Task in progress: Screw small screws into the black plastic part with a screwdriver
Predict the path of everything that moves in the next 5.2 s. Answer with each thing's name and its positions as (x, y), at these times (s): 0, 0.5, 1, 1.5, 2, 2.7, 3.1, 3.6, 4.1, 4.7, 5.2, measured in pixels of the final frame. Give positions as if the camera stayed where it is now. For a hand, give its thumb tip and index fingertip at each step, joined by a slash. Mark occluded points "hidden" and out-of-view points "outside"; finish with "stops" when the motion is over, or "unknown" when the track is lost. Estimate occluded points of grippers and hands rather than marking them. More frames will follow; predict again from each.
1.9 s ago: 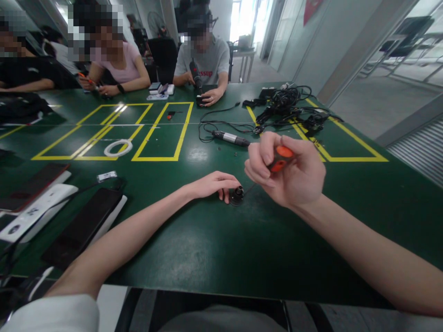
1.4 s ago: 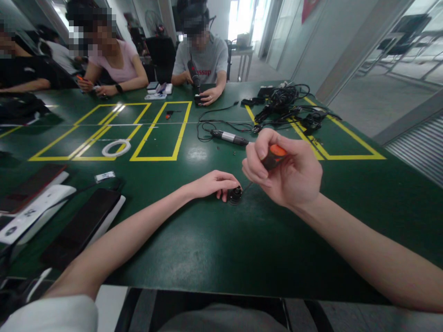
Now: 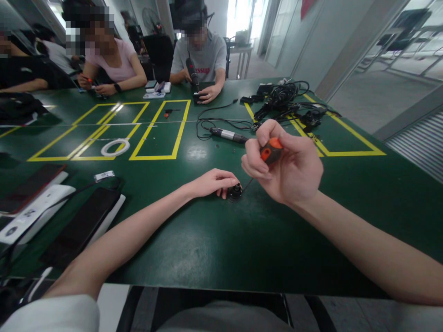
orange and black screwdriver: (269, 154) (272, 155) (274, 157) (275, 156) (276, 156) (271, 152) (274, 154) (279, 152) (278, 146) (277, 152) (273, 149)
left hand: (241, 183)/(239, 190) (234, 195)/(240, 188) (232, 201)/(235, 188) (232, 201)/(234, 189) (233, 201)/(235, 188) (232, 201)/(239, 187) (231, 200)/(238, 189) (235, 201)/(240, 188) (234, 203)/(238, 189) (240, 183)/(239, 188) (236, 205)/(238, 190)
right hand: (283, 120)/(270, 148) (280, 122)/(276, 151) (280, 120)/(276, 151) (274, 128)/(278, 152) (273, 125)/(279, 156) (280, 120)/(270, 145) (282, 113)/(276, 149) (276, 125)/(281, 154) (275, 120)/(275, 152) (279, 124)/(274, 149) (274, 122)/(272, 150)

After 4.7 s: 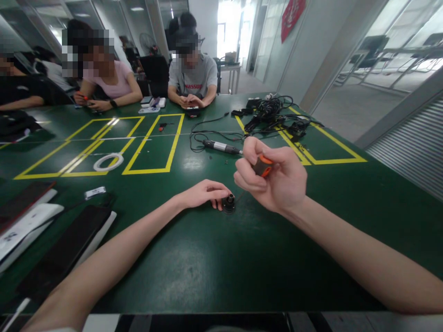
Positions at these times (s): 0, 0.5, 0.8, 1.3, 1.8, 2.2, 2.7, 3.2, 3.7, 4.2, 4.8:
orange and black screwdriver: (261, 167) (258, 165) (262, 173) (261, 168) (259, 165) (253, 170) (255, 175) (253, 174) (253, 178) (253, 178) (251, 175)
left hand: (233, 195)/(233, 199) (231, 217)/(233, 201) (231, 217)/(228, 206) (229, 214)/(225, 207) (238, 215)/(226, 206) (238, 215)/(221, 208) stops
right hand: (260, 143)/(259, 164) (256, 141)/(257, 165) (257, 143)/(258, 180) (259, 131)/(259, 165) (229, 160)/(250, 173) (230, 175)/(243, 181) (240, 195)/(244, 189) (237, 197)/(242, 191) (239, 200)/(242, 194) (241, 201)/(246, 195) (242, 201)/(242, 196)

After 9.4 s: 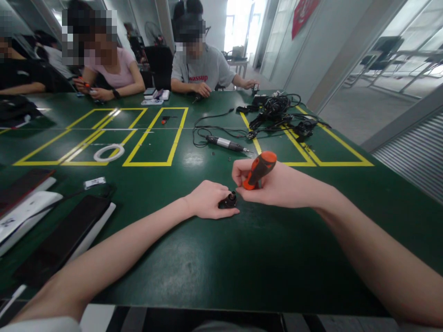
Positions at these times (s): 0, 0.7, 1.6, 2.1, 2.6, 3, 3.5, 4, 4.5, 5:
left hand: (238, 213)/(222, 206) (238, 213)/(223, 205) (237, 213)/(225, 204) (237, 212)/(224, 205) (239, 213)/(223, 205) (240, 217)/(221, 205) (228, 198)/(233, 190) (235, 180)/(241, 193) (237, 194)/(237, 202) (239, 194)/(235, 198)

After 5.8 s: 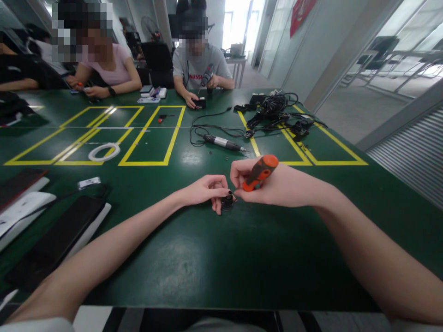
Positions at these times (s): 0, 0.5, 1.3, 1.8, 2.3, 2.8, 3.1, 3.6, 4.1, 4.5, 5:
orange and black screwdriver: (258, 174) (250, 172) (257, 173) (252, 170) (252, 167) (254, 170) stops
left hand: (235, 193)/(227, 193) (234, 192)/(224, 195) (235, 193)/(231, 201) (232, 188)/(233, 201) (233, 191)/(234, 201) (234, 193)/(233, 201) (234, 191)/(233, 201) (234, 187)/(234, 201) (237, 202)/(234, 201) stops

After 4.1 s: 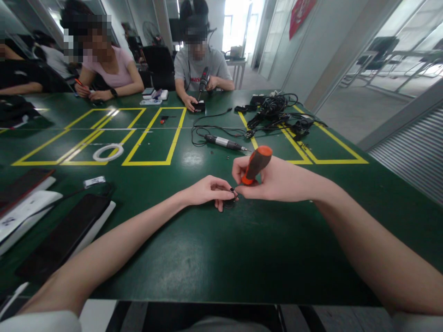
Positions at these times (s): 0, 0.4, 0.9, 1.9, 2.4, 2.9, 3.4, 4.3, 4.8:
left hand: (239, 200)/(235, 200) (238, 201)/(235, 202) (240, 198)/(235, 201) (238, 188)/(235, 200) (239, 188)/(236, 200) (239, 190)/(236, 199) (236, 185)/(234, 198) (236, 190)/(237, 200) (236, 190)/(236, 200)

